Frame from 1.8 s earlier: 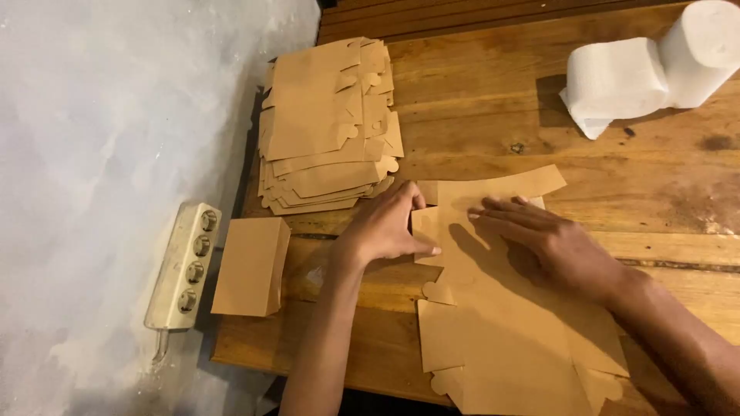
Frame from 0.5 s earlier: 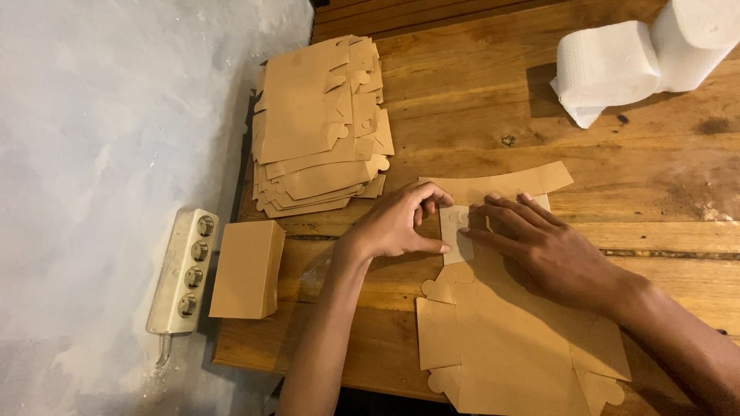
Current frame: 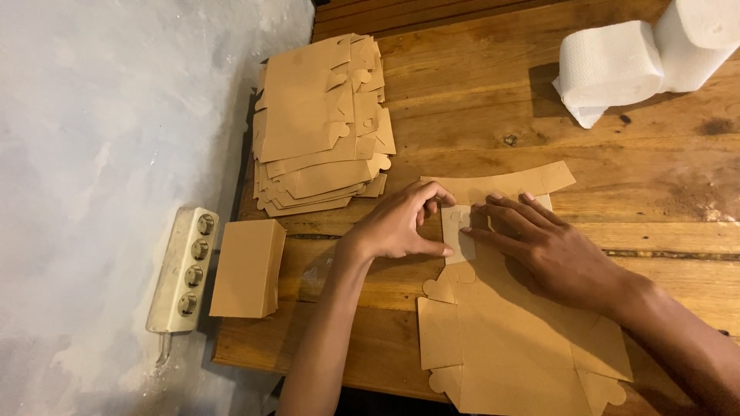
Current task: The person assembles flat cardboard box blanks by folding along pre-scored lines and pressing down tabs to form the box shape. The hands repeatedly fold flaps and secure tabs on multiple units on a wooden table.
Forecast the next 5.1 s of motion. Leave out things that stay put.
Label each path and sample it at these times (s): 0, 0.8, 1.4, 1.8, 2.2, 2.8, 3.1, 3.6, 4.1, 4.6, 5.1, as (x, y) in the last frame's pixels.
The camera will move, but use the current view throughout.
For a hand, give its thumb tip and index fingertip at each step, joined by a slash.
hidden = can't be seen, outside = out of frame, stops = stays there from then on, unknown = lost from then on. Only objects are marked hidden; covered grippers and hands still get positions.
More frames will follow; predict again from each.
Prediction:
left hand: (449, 258)/(451, 210) (447, 219)/(447, 208) (450, 264)/(451, 205) (448, 229)/(446, 203) (441, 212)/(439, 196) (448, 248)/(446, 202) (451, 255)/(449, 206) (445, 217)/(442, 201) (447, 226)/(444, 202) (448, 248)/(446, 201) (450, 258)/(446, 199)

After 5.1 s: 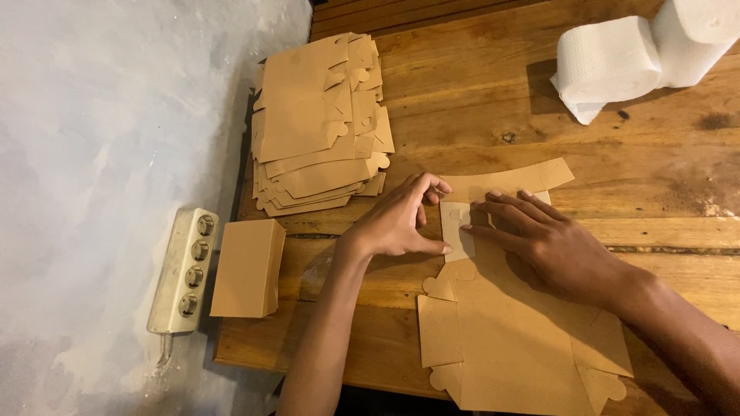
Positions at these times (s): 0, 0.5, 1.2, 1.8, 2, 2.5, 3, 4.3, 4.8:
flat brown cardboard box blank: (509, 285) (508, 285) (508, 286) (508, 286) (507, 287) (528, 302) (590, 282) (484, 249) (482, 254)
left hand: (449, 255)/(444, 197) (444, 223)/(441, 197) (447, 243)/(444, 197) (447, 237)/(446, 197) (446, 229)/(446, 196) (451, 245)/(448, 221) (487, 251)/(477, 233) (416, 180)/(400, 175) (508, 262)/(489, 175)
right hand: (515, 255)/(467, 229) (514, 254)/(467, 229) (512, 255)/(468, 230) (510, 255)/(466, 228) (514, 255)/(468, 229) (525, 227)/(499, 209) (507, 270)/(515, 272) (552, 198)/(561, 208) (523, 182)/(540, 207)

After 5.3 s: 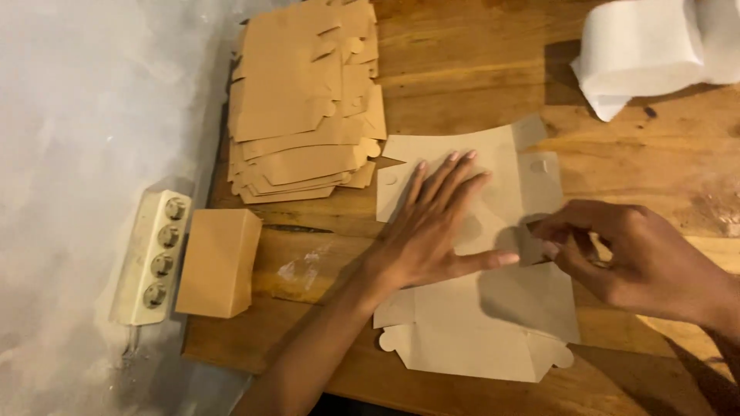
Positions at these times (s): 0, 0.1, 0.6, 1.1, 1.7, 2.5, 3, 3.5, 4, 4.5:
left hand: (508, 261)/(489, 174) (509, 260)/(489, 173) (502, 246)/(491, 171) (503, 253)/(492, 171) (502, 254)/(494, 172) (506, 252)/(494, 171) (505, 253)/(494, 172) (506, 252)/(494, 172) (503, 244)/(494, 171) (503, 243)/(494, 172)
right hand: (556, 249)/(537, 239) (559, 253)/(525, 235) (513, 266)/(514, 178) (522, 234)/(519, 172) (520, 245)/(524, 166) (519, 248)/(524, 167) (523, 227)/(524, 169) (518, 249)/(523, 168) (513, 263)/(519, 170) (520, 227)/(521, 172)

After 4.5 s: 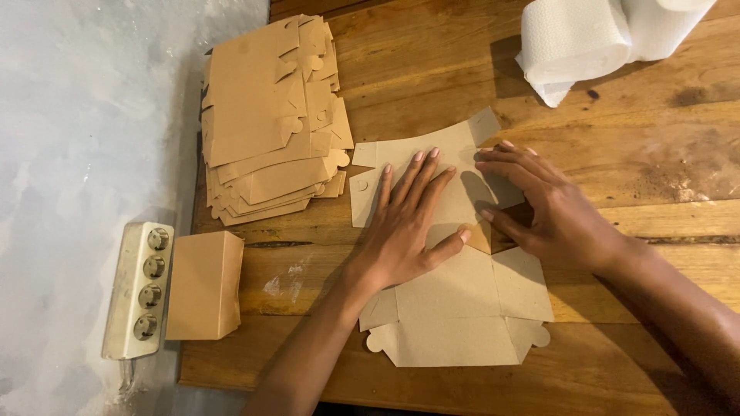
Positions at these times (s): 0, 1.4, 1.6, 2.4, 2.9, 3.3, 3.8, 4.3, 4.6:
left hand: (467, 233)/(452, 167) (378, 267)/(354, 254) (374, 263)/(362, 260) (394, 240)/(382, 232) (404, 273)/(387, 228) (396, 246)/(385, 224) (396, 245)/(386, 226) (400, 268)/(389, 228) (396, 260)/(389, 228)
right hand: (482, 216)/(475, 164) (488, 225)/(471, 177) (483, 234)/(449, 201) (482, 261)/(418, 247) (483, 260)/(420, 247) (481, 262)/(419, 245) (465, 279)/(411, 262) stops

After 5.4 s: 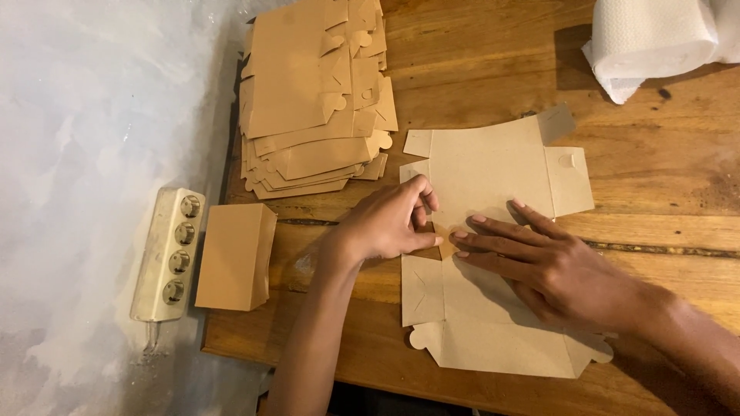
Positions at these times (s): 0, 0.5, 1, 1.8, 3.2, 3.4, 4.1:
flat brown cardboard box blank: (496, 246) (496, 247) (496, 247) (496, 247) (522, 238) (517, 158) (485, 233)
left hand: (436, 246)/(432, 215) (441, 260)/(431, 217) (438, 241)/(431, 216) (439, 254)/(432, 214) (434, 210)/(430, 196) (433, 187)/(385, 192) (528, 266)/(518, 172)
right hand: (506, 275)/(460, 253) (506, 276)/(460, 252) (506, 278)/(459, 254) (510, 277)/(460, 254) (621, 208)/(610, 190) (609, 178)/(642, 232) (579, 230)/(550, 218)

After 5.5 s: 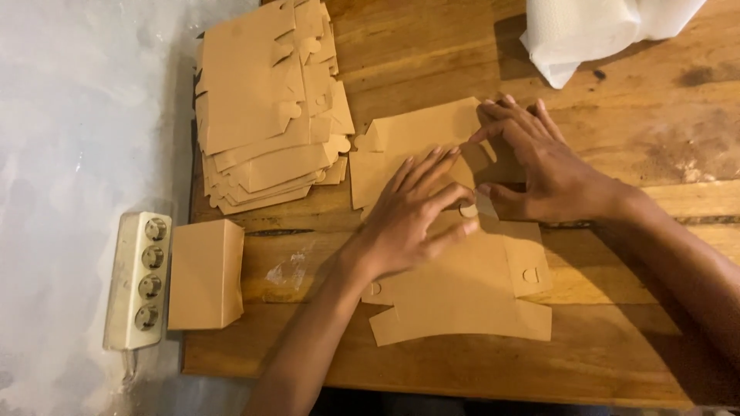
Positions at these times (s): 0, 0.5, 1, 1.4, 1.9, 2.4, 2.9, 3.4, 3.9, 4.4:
left hand: (474, 225)/(470, 206) (464, 212)/(472, 196) (465, 207)/(468, 197) (468, 210)/(468, 200) (468, 207)/(468, 200) (465, 208)/(469, 198) (466, 213)/(461, 203) (406, 190)/(417, 178) (372, 238)/(366, 219) (374, 243)/(373, 219)
right hand: (485, 194)/(471, 140) (486, 205)/(470, 137) (496, 218)/(467, 133) (488, 197)/(471, 136) (483, 192)/(474, 131) (492, 217)/(466, 134) (479, 197)/(469, 133) (477, 192)/(471, 136) (479, 196)/(461, 163) (494, 228)/(455, 168)

